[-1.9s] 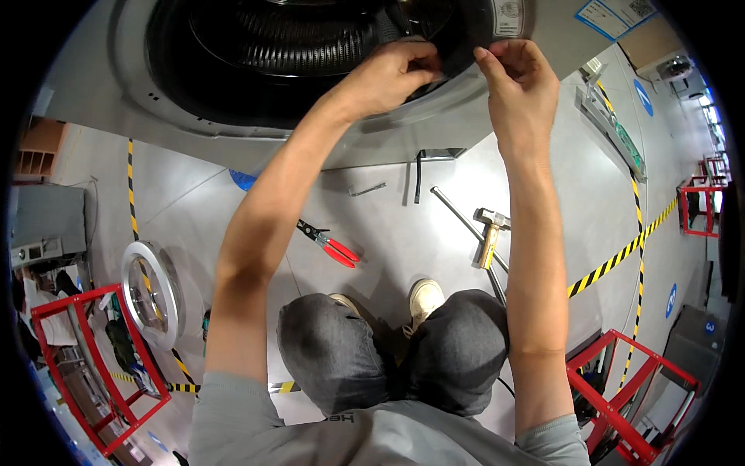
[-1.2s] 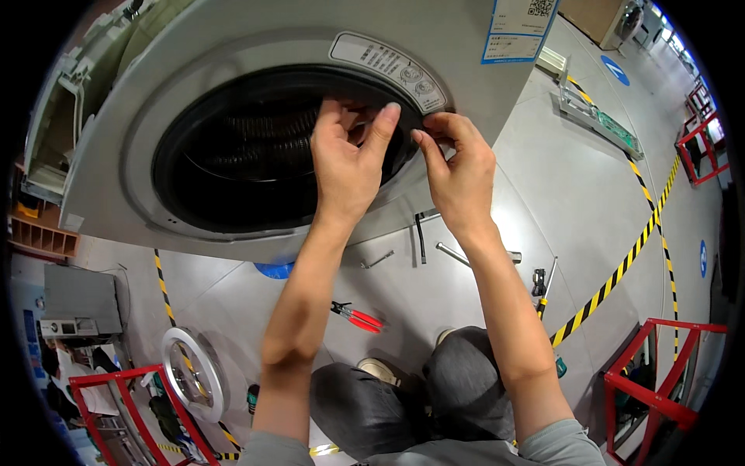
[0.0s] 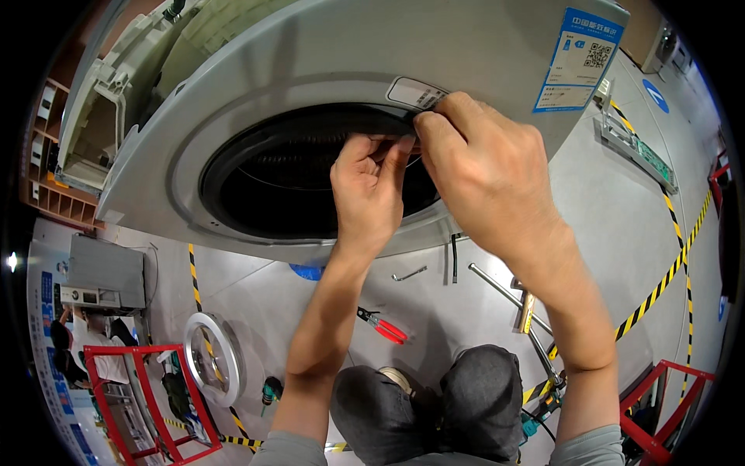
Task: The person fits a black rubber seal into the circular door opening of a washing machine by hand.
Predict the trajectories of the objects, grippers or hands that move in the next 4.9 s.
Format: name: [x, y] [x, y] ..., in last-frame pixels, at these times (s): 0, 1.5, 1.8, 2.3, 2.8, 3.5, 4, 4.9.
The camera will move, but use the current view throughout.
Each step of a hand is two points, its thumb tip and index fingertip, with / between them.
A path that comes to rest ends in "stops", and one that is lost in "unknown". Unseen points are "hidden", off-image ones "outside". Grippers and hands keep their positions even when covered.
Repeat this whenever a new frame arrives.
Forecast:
black rubber door seal: [326, 118] [336, 109] [335, 106] [350, 106] [348, 106] [355, 110] [345, 113] [332, 106]
left hand: [404, 141]/[401, 123] [426, 138]/[424, 133] [437, 130]/[430, 139] [446, 148]/[437, 127] [437, 146]/[431, 145] [434, 140]/[428, 128] [436, 144]/[426, 136] [425, 126]/[424, 126]
right hand: [440, 152]/[445, 143] [456, 142]/[458, 135] [461, 134]/[468, 134] [466, 149]/[469, 144] [458, 157]/[476, 153] [465, 142]/[477, 145] [462, 138]/[477, 147] [452, 144]/[467, 145]

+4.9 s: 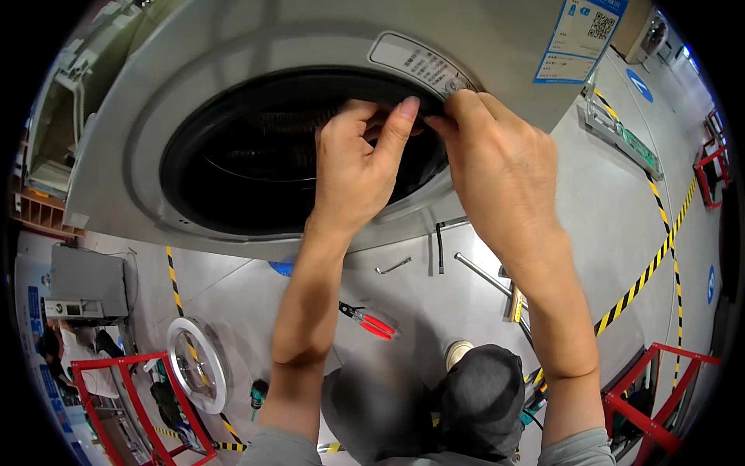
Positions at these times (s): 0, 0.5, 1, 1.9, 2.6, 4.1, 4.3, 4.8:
black rubber door seal: [309, 84] [281, 96] [228, 120] [189, 180] [203, 182] [176, 150] [171, 157] [179, 161]
left hand: [414, 104]/[412, 105] [348, 96]/[351, 86] [260, 107]/[286, 91] [205, 164]/[216, 148] [248, 214]/[249, 202] [176, 181]/[174, 170] [182, 181]/[174, 182] [185, 177]/[171, 176]
right hand: [443, 125]/[461, 125] [431, 106]/[442, 98] [336, 94]/[328, 70] [189, 139]/[165, 147] [190, 154]/[168, 152] [204, 125]/[171, 143] [187, 134]/[163, 151] [201, 147]/[179, 147]

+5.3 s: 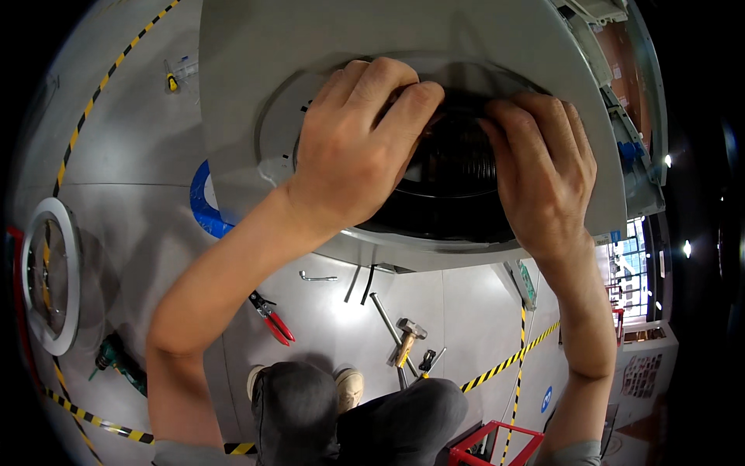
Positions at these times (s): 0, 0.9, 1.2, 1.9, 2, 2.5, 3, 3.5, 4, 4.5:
black rubber door seal: [463, 103] [465, 106] [475, 109] [470, 106] [468, 106] [477, 110] [482, 114] [486, 115] [481, 115] [469, 111]
left hand: [408, 112]/[434, 93] [426, 102]/[420, 92] [419, 100]/[413, 91] [390, 104]/[391, 93] [388, 106]/[388, 93] [395, 96]/[394, 87] [404, 97]/[413, 88] [398, 96]/[408, 87] [387, 96]/[395, 89] [365, 100]/[369, 94]
right hand: [495, 121]/[498, 109] [472, 121]/[458, 121] [447, 101]/[439, 116] [436, 104]/[437, 94] [434, 105]/[437, 97] [423, 104]/[425, 98] [418, 107]/[421, 98] [416, 105]/[421, 97] [416, 100]/[424, 104] [382, 109]/[388, 102]

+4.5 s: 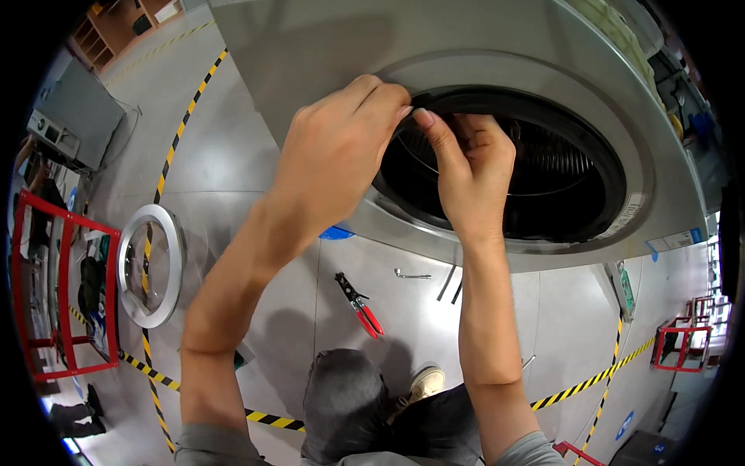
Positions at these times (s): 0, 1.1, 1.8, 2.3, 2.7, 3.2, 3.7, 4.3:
black rubber door seal: [503, 100] [486, 95] [466, 93] [455, 96] [456, 95] [461, 89] [458, 94] [452, 85]
left hand: [396, 110]/[396, 104] [382, 116]/[376, 110] [375, 120]/[370, 115] [372, 129]/[368, 121] [371, 131]/[360, 130] [362, 141]/[357, 136] [364, 140]/[355, 137] [363, 156]/[358, 150]
right hand: [417, 114]/[425, 106] [395, 120]/[410, 131] [389, 127]/[398, 126] [388, 133]/[402, 138] [387, 133]/[404, 143] [378, 142]/[396, 140] [377, 147]/[395, 149] [373, 161]/[389, 154]

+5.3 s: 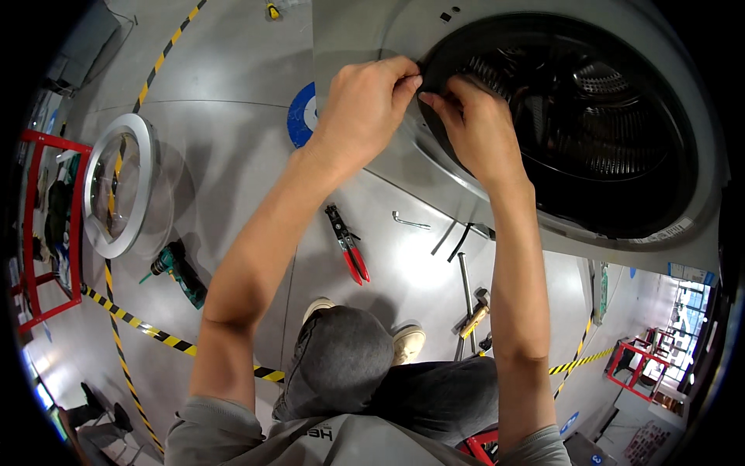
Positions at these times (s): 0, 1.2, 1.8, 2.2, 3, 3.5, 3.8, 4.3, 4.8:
black rubber door seal: [547, 29] [440, 75] [435, 75] [436, 81] [438, 93] [435, 100] [438, 100] [438, 102] [444, 106]
left hand: [417, 80]/[410, 75] [415, 91]/[404, 88] [417, 103]/[406, 101] [417, 109]/[410, 103] [421, 116]/[415, 113] [422, 120]/[412, 114] [423, 122]/[420, 119] [421, 124]/[416, 119] [431, 132]/[427, 126]
right hand: [430, 101]/[444, 97] [432, 116]/[443, 111] [430, 119]/[440, 113] [436, 124]/[447, 116] [438, 127]/[450, 120] [437, 132]/[446, 124] [439, 132]/[452, 123] [441, 137]/[450, 127] [448, 142]/[453, 130]

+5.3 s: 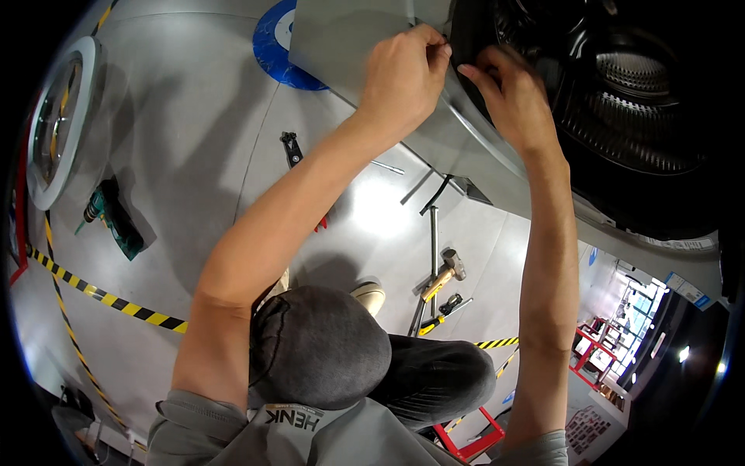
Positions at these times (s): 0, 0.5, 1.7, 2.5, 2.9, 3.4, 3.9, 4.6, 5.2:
black rubber door seal: [470, 33] [470, 43] [474, 51] [476, 61] [473, 63] [478, 73] [472, 69] [479, 80] [483, 85]
left hand: [446, 51]/[439, 46] [447, 75]/[447, 76] [453, 91]/[459, 86] [457, 95]/[458, 94] [453, 100]/[454, 98] [465, 105]/[470, 105] [459, 105]/[462, 112] [471, 111]/[473, 115] [471, 111]/[470, 116]
right hand: [465, 71]/[479, 69] [466, 82]/[473, 74] [477, 91]/[486, 84] [481, 100]/[492, 93] [476, 107]/[482, 96] [491, 115]/[501, 103] [487, 124]/[488, 114] [497, 127]/[505, 117] [498, 129]/[512, 122]

